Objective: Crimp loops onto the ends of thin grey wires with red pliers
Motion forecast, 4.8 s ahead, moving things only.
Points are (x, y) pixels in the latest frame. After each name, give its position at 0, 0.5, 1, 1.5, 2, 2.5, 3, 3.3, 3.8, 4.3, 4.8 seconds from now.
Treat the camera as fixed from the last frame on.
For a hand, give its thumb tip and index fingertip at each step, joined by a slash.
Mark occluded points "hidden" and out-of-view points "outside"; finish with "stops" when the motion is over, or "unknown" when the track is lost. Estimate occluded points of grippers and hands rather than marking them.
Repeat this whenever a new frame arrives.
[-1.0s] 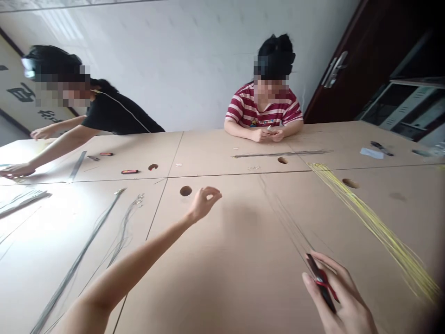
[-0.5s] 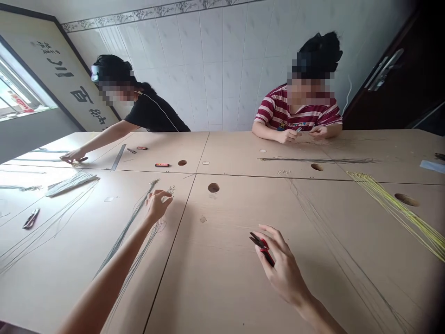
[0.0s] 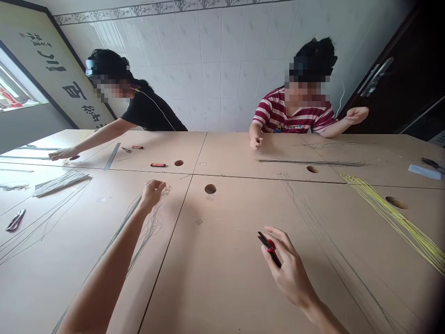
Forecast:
red-handled pliers: (270, 249) (209, 191) (187, 196) (202, 192) (223, 175) (285, 155) (287, 162) (288, 168) (267, 181) (262, 184) (258, 186)
thin grey wire: hidden (155, 210) (159, 225) (177, 210) (190, 195) (221, 183) (229, 197) (238, 211) (247, 200) (247, 201) (244, 204)
right hand: (265, 245)/(259, 236) (200, 196)/(197, 187) (180, 204)/(182, 204) (194, 195)/(197, 200) (219, 178)/(220, 182) (278, 156)/(278, 159) unknown

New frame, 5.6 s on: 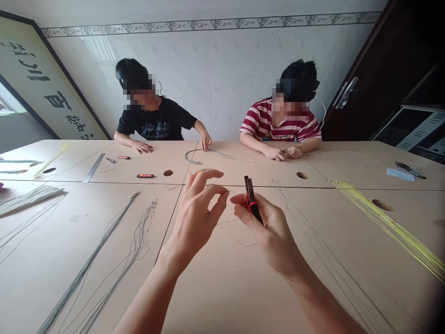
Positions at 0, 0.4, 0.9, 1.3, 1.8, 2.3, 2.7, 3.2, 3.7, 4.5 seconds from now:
thin grey wire: (238, 239) (242, 243) (245, 244) (245, 246) (245, 245) (242, 239) stops
left hand: (224, 192)/(228, 198) (231, 200)/(242, 200) (226, 214)/(251, 200) (227, 215)/(252, 198) (227, 206)/(245, 200) (236, 201)/(239, 204) (234, 203)/(237, 208) (235, 201)/(234, 209) (234, 199)/(232, 209) (230, 202)/(230, 212)
right hand: (236, 204)/(233, 205) (239, 204)/(235, 205) (245, 201)/(242, 199) (245, 199)/(241, 197) (245, 196)/(245, 198) (244, 204)/(245, 210) (244, 204)/(241, 205) (244, 204)/(244, 209) (242, 202)/(243, 206) (243, 207)/(245, 212)

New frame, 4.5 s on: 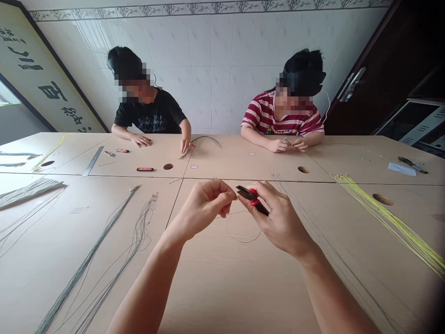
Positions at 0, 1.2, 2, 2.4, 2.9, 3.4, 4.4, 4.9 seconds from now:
red-handled pliers: (253, 199) (255, 198) (254, 195) (253, 196) (254, 196) (255, 196) (298, 176) (286, 183)
thin grey wire: (243, 232) (244, 231) (243, 231) (242, 231) (243, 231) (243, 231) (205, 203) (249, 181)
left hand: (231, 195)/(232, 205) (237, 190)/(232, 200) (233, 190)/(231, 197) (232, 197)/(233, 202) (231, 200)/(233, 204) (232, 196)/(233, 202) (187, 183)/(187, 188) (259, 193)/(261, 174)
right hand: (245, 200)/(247, 204) (247, 195)/(248, 201) (242, 194)/(245, 199) (241, 195)/(246, 201) (241, 196)/(243, 200) (241, 194)/(243, 199) (278, 175)/(279, 181) (270, 182)/(272, 187)

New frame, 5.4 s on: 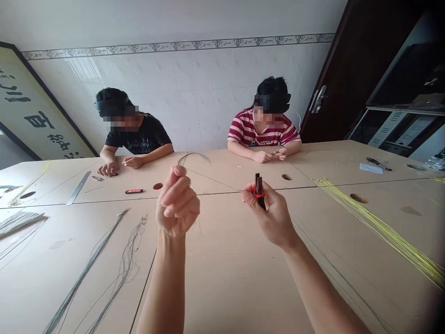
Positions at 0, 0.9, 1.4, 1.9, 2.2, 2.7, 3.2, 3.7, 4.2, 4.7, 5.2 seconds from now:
red-handled pliers: (259, 192) (276, 191) (278, 184) (260, 194) (244, 207) (248, 203) (258, 200) (261, 205) (264, 205) (262, 204) (266, 200)
thin grey wire: (212, 180) (240, 195) (219, 198) (200, 193) (191, 198) (204, 192) (210, 195) (217, 197) (217, 198) (214, 196) (224, 197)
left hand: (176, 169)/(195, 175) (230, 194)/(236, 209) (228, 213)/(240, 251) (137, 195)/(166, 219) (125, 171)/(137, 145) (154, 175)/(185, 159) (178, 178)/(204, 168) (236, 199)/(238, 206) (238, 201)/(237, 212) (233, 196)/(235, 204) (235, 203)/(234, 219)
right hand: (243, 192)/(245, 199) (257, 190)/(258, 196) (261, 182)/(262, 190) (244, 193)/(245, 200) (228, 205)/(232, 212) (238, 202)/(237, 205) (243, 196)/(246, 202) (246, 200)/(247, 202) (246, 200)/(247, 202) (243, 200)/(246, 204) (246, 200)/(249, 207)

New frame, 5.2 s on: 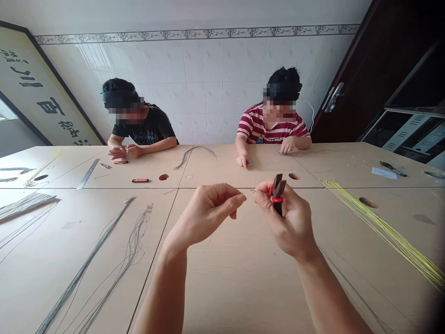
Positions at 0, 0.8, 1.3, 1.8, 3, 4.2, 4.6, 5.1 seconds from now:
red-handled pliers: (277, 195) (293, 188) (286, 190) (288, 185) (278, 196) (267, 198) stops
thin grey wire: (233, 189) (222, 202) (232, 204) (219, 180) (223, 187) (237, 190) stops
left hand: (245, 196)/(242, 211) (212, 180)/(223, 181) (221, 178)/(222, 177) (181, 176)/(194, 207) (176, 163)/(212, 156) (239, 190)/(242, 200) stops
right hand: (256, 193)/(259, 201) (269, 185)/(270, 192) (266, 188)/(268, 194) (268, 184)/(267, 192) (257, 192)/(259, 199) (250, 193)/(253, 199) stops

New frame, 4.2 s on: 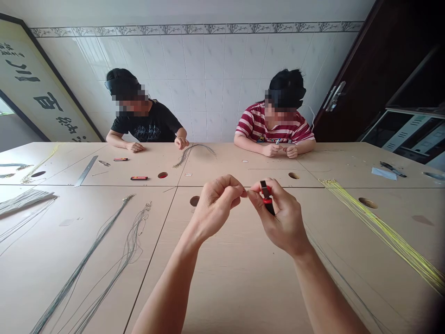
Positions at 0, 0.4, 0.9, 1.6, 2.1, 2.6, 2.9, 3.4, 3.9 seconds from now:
red-handled pliers: (267, 198) (266, 198) (266, 198) (255, 198) (251, 200) (251, 200) (252, 201) (252, 201) (258, 218)
thin grey wire: (236, 189) (236, 189) (237, 189) (232, 185) (226, 185) (227, 186) (227, 186) (227, 186) (224, 206)
left hand: (238, 190)/(242, 200) (238, 191)/(240, 199) (238, 190)/(240, 199) (225, 186)/(228, 193) (225, 189)/(226, 193) (225, 190)/(228, 194) (225, 190)/(228, 195) (227, 192)/(228, 196) (229, 210)/(231, 218)
right hand: (250, 193)/(253, 198) (249, 192)/(253, 197) (249, 193)/(252, 197) (246, 198)/(249, 203) (249, 204)/(257, 211) (249, 205)/(259, 213) (249, 205)/(260, 213) (250, 205)/(260, 215) (259, 221)/(266, 228)

